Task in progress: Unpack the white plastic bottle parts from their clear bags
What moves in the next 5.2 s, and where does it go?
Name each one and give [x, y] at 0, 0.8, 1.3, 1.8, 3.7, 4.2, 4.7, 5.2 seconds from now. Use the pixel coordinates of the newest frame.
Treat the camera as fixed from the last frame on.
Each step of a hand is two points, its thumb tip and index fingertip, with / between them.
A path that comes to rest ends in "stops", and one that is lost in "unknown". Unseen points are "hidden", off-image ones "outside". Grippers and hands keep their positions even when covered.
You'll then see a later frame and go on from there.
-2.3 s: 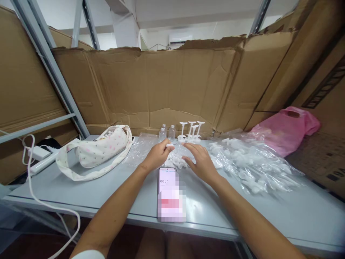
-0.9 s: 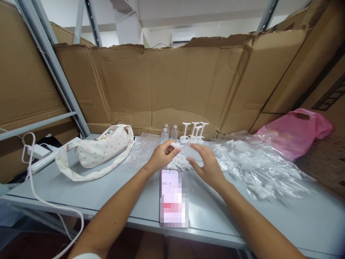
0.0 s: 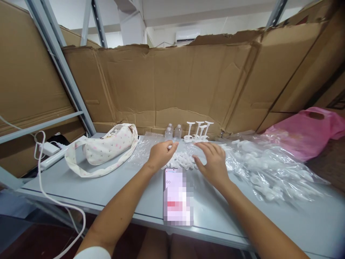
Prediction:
clear syringe barrel: [188, 150] [177, 135] stops
white plunger with cap: hidden hidden hidden hidden hidden [219, 130] [213, 132] [210, 132]
left hand: [177, 143]/[172, 154] [169, 149]/[167, 148] [169, 150]/[168, 149] [169, 150]/[168, 150] [163, 131]/[167, 130] [163, 132]/[169, 133] stops
right hand: [197, 155]/[195, 145] [173, 139]/[177, 135] [213, 146]/[216, 146] [217, 155]/[224, 152] unknown

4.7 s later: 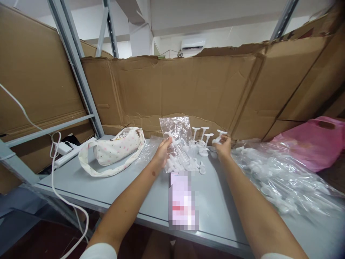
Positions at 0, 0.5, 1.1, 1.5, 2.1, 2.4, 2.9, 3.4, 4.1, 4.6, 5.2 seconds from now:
white plunger with cap: [219, 138] [216, 137] [211, 136] [217, 135] stops
clear plastic bag: [177, 137] [176, 137] [178, 138] [173, 137] [196, 141] [196, 142] [196, 143] [201, 145] [205, 137] [216, 134] [233, 130]
clear syringe barrel: [180, 151] [180, 153] [182, 153] [184, 146] [211, 144] [209, 145] [210, 145] [207, 145] [198, 145] [197, 148] [190, 152]
white plunger with cap: [172, 139] [172, 139] [173, 140] [169, 139] [193, 147] [191, 149] [191, 147] [191, 148] [180, 148] [178, 151] [174, 152]
bunch of white nozzle tips: hidden hidden hidden [192, 163] [215, 154] [214, 155] [216, 154] [215, 154] [218, 146] [228, 142] [237, 141]
left hand: [172, 137]/[174, 138] [171, 137]/[174, 138] [173, 138]/[175, 137] [173, 140]/[169, 135] [162, 136]/[161, 134] [176, 146]/[174, 140] [157, 141]/[158, 135] [172, 147]/[174, 146] [172, 140]/[177, 138] [177, 152]/[176, 146] [173, 152]/[173, 147]

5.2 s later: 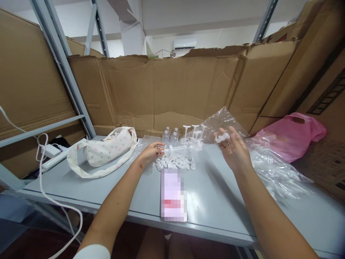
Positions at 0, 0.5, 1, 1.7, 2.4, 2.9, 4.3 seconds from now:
clear plastic bag: [218, 127] [219, 126] [216, 125] [216, 127] [176, 169] [179, 167] [184, 133]
clear syringe barrel: [181, 150] [166, 143] [160, 143] [167, 148] hidden hidden hidden
white plunger with cap: [165, 150] [154, 142] [151, 140] [153, 147] hidden hidden hidden
left hand: [164, 150]/[165, 146] [151, 138]/[152, 136] [143, 133]/[143, 131] [145, 143]/[144, 144] [171, 140]/[173, 148] [167, 140]/[170, 143] [174, 147]/[168, 135]
right hand: [231, 133]/[230, 128] [231, 133]/[229, 127] [230, 135]/[226, 126] [227, 135]/[226, 133] [189, 154]/[188, 153] [191, 149]/[188, 152] [189, 153]/[189, 149]

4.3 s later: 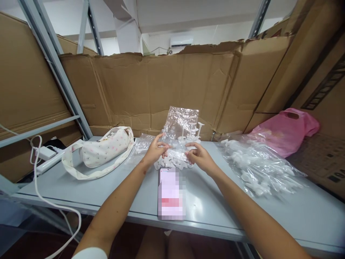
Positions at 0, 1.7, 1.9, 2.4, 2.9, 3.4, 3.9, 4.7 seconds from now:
clear plastic bag: [180, 131] [139, 143] [142, 150] [145, 148] [145, 148] [140, 148] stops
clear syringe barrel: hidden [172, 132] [185, 130] [191, 140] [187, 151] [185, 149] [180, 148] [175, 150]
white plunger with cap: hidden [163, 116] [182, 111] [205, 126] [201, 139] [199, 148] [191, 152] [197, 157]
left hand: [170, 146]/[165, 134] [131, 139]/[130, 134] [133, 147]/[133, 141] [137, 145]/[138, 140] [150, 148]/[152, 145] [174, 152]/[174, 147] [167, 144]/[168, 142] [166, 140]/[168, 143]
right hand: [185, 151]/[186, 147] [169, 128]/[172, 124] [181, 122]/[184, 118] [202, 134]/[199, 131] [198, 145]/[195, 145] [199, 143]/[195, 146] [191, 149]/[189, 148] [189, 158]/[185, 149]

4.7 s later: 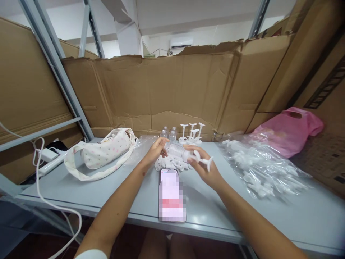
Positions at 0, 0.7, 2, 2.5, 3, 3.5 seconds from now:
clear syringe barrel: [176, 151] [181, 148] [185, 144] [179, 149] [165, 136] [159, 140]
white plunger with cap: [197, 158] [200, 150] [203, 149] [199, 151] [211, 142] [189, 139]
left hand: [167, 141]/[169, 144] [171, 149]/[171, 144] [174, 156]/[175, 148] [177, 152]/[176, 143] [164, 140]/[157, 133] [163, 144]/[160, 136]
right hand: [189, 159]/[185, 150] [197, 148]/[193, 141] [201, 146]/[199, 139] [196, 148]/[192, 148] [223, 136]/[214, 138] [184, 138]/[184, 141]

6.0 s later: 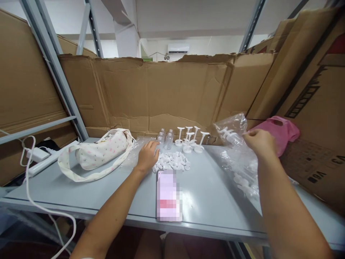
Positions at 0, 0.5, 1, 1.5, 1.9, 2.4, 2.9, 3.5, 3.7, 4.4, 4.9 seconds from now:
clear plastic bag: hidden [190, 137] [184, 155] [188, 170] [189, 172] [189, 163] [178, 160] [184, 143] [187, 140] [213, 132] [208, 127]
clear syringe with white plunger: hidden [192, 142] [187, 157] [187, 170] [188, 172] [187, 167] [180, 164] [180, 146] [181, 145] [164, 146] [163, 149]
bunch of white nozzle tips: hidden hidden [197, 177] [200, 188] [205, 188] [206, 176] [199, 156] [192, 136] [198, 136] hidden hidden
left hand: [158, 150]/[161, 145] [166, 154]/[173, 147] [157, 147]/[162, 140] [156, 155]/[163, 154] [162, 157]/[164, 155] [171, 164]/[173, 160] [180, 175]/[182, 158] [174, 153]/[174, 146] [171, 154]/[171, 148] [155, 149]/[157, 144] [153, 151]/[155, 148]

